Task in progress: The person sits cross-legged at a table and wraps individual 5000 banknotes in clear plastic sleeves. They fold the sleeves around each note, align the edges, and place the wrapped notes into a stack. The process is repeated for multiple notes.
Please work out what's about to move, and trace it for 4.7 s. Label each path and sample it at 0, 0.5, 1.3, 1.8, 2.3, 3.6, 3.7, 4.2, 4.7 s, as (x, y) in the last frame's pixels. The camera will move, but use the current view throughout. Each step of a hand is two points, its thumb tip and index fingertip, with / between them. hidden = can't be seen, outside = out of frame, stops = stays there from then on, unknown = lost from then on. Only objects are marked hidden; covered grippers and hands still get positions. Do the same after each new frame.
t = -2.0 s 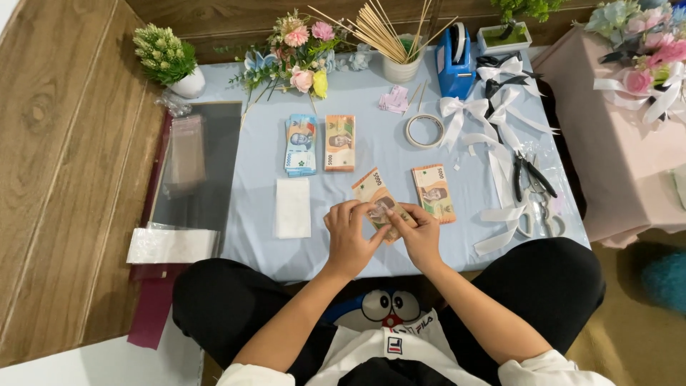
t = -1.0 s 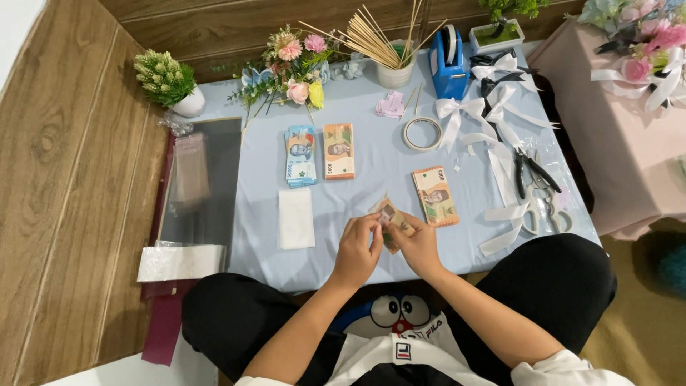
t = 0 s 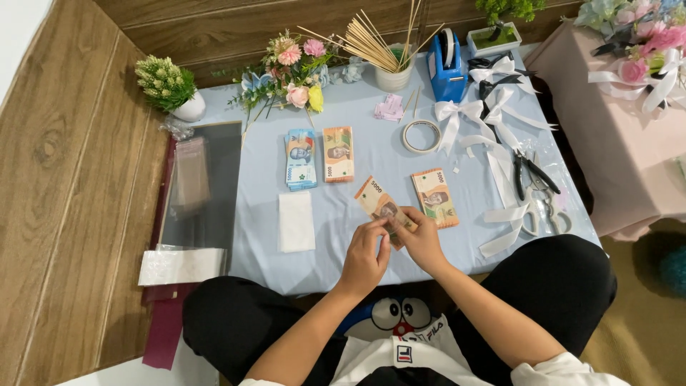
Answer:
orange 5000 banknote in clear sleeve: (385, 209) (379, 206) (379, 205) (376, 209) (364, 210) (355, 204) (369, 220) (378, 234) (377, 237)
left hand: (388, 234)/(388, 236) (389, 237)/(386, 238) (402, 251)/(399, 249) (369, 214)/(367, 217) (362, 215)/(363, 214) (349, 235)/(349, 236) (362, 244)/(363, 249) (370, 260)/(372, 264) (369, 262)/(370, 269)
right hand: (385, 221)/(387, 217) (390, 222)/(389, 227) (389, 218)/(401, 233) (389, 220)/(396, 223) (384, 223)/(388, 227) (422, 204)/(420, 194) (414, 214)/(404, 208) (387, 246)/(376, 243) (395, 228)/(385, 224)

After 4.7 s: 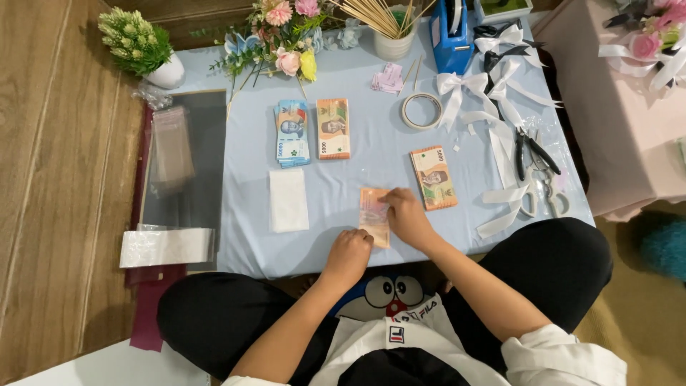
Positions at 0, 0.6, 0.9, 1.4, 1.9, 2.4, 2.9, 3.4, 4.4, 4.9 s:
orange 5000 banknote in clear sleeve: (374, 217) (375, 213) (373, 217) (376, 218) (377, 219) (378, 220) (376, 220) (377, 202) (367, 222) (372, 211)
left hand: (365, 243)/(366, 250) (366, 246)/(365, 252) (368, 244)/(369, 246) (367, 242)/(370, 237) (365, 244)/(374, 229) (369, 248)/(376, 218) (370, 201)/(359, 178) (356, 186)/(353, 184) (352, 200)/(341, 191) (366, 202)/(367, 193)
right hand: (392, 208)/(382, 204) (378, 229)/(362, 226) (381, 203)/(370, 196) (383, 227)/(378, 219) (391, 219)/(384, 214) (389, 222)/(385, 213) (389, 223)/(385, 201) (378, 214)/(384, 199) (378, 223)/(381, 197) (387, 202)/(390, 191)

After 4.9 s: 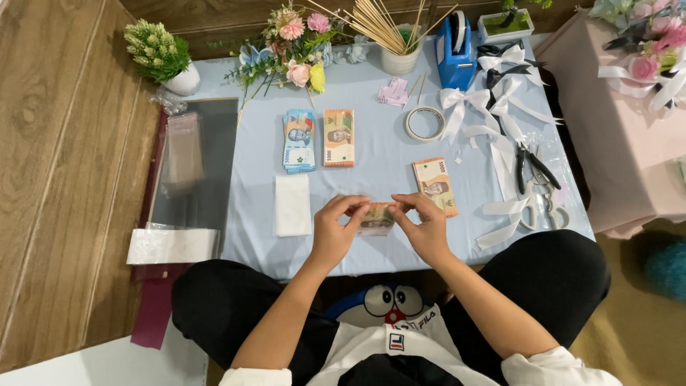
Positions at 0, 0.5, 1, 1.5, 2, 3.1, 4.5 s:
orange 5000 banknote in clear sleeve: (374, 217) (379, 207) (377, 211) (378, 211) (378, 229) (377, 205) (339, 139)
left hand: (368, 207)/(369, 199) (367, 205)/(368, 200) (364, 209)/(363, 206) (367, 208)/(363, 210) (367, 203)/(364, 197) (363, 212)/(371, 192) (301, 205)/(266, 201)
right hand: (388, 208)/(392, 198) (392, 207)/(393, 199) (396, 206)/(393, 204) (392, 210)/(393, 209) (389, 216)/(393, 212) (417, 205)/(422, 197) (429, 208)/(454, 187)

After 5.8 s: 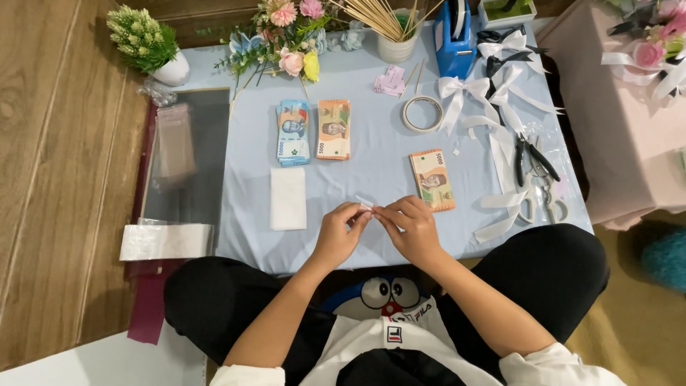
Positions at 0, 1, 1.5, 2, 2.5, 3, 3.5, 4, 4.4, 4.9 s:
clear plastic sleeve: (367, 208) (384, 200) (361, 201) (343, 190) (338, 191) (329, 182) (332, 184) (335, 184) (338, 186) (343, 186)
orange 5000 banknote: (432, 180) (432, 180) (432, 180) (432, 180) (428, 180) (428, 177) (428, 178) (369, 229) stops
left hand: (370, 213)/(374, 211) (348, 206)/(348, 205) (360, 203)/(343, 172) (345, 199)/(344, 178) (337, 195)/(332, 173) (335, 193)/(325, 172) (330, 187)/(319, 168) (331, 185)/(320, 169) (336, 188)/(323, 169) (346, 194)/(331, 174)
right hand: (376, 213)/(375, 211) (412, 192)/(405, 194) (368, 226)/(366, 227) (428, 182)/(437, 172) (431, 182)/(447, 169) (447, 178)/(454, 167) (434, 181)/(437, 168) (374, 213)/(372, 215) stops

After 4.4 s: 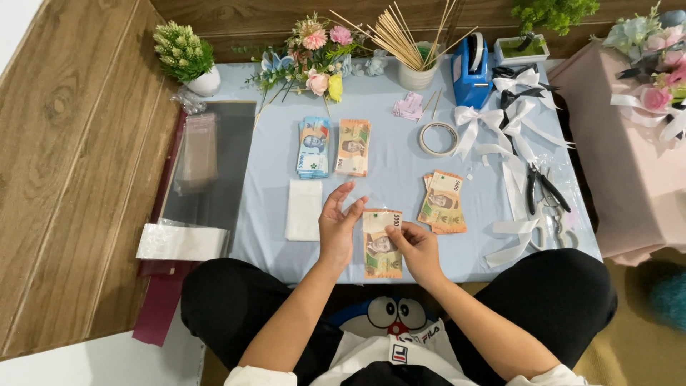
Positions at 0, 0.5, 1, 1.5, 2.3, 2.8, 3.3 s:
clear plastic sleeve: (363, 200) (368, 200) (369, 203) (370, 200) (370, 208) (378, 215) (375, 211)
orange 5000 banknote: (382, 243) (384, 243) (384, 250) (389, 244) (381, 225) (382, 221) (377, 214)
left hand: (359, 202)/(347, 184) (369, 208)/(355, 188) (373, 210)/(361, 190) (382, 217)/(372, 193) (376, 215)/(365, 194) (380, 219)/(365, 198) (364, 207)/(363, 202)
right hand: (388, 229)/(387, 230) (391, 227)/(389, 227) (386, 233)/(386, 233) (390, 233)/(389, 224) (386, 233)/(393, 212) (389, 231)/(393, 221) (390, 228)/(388, 225)

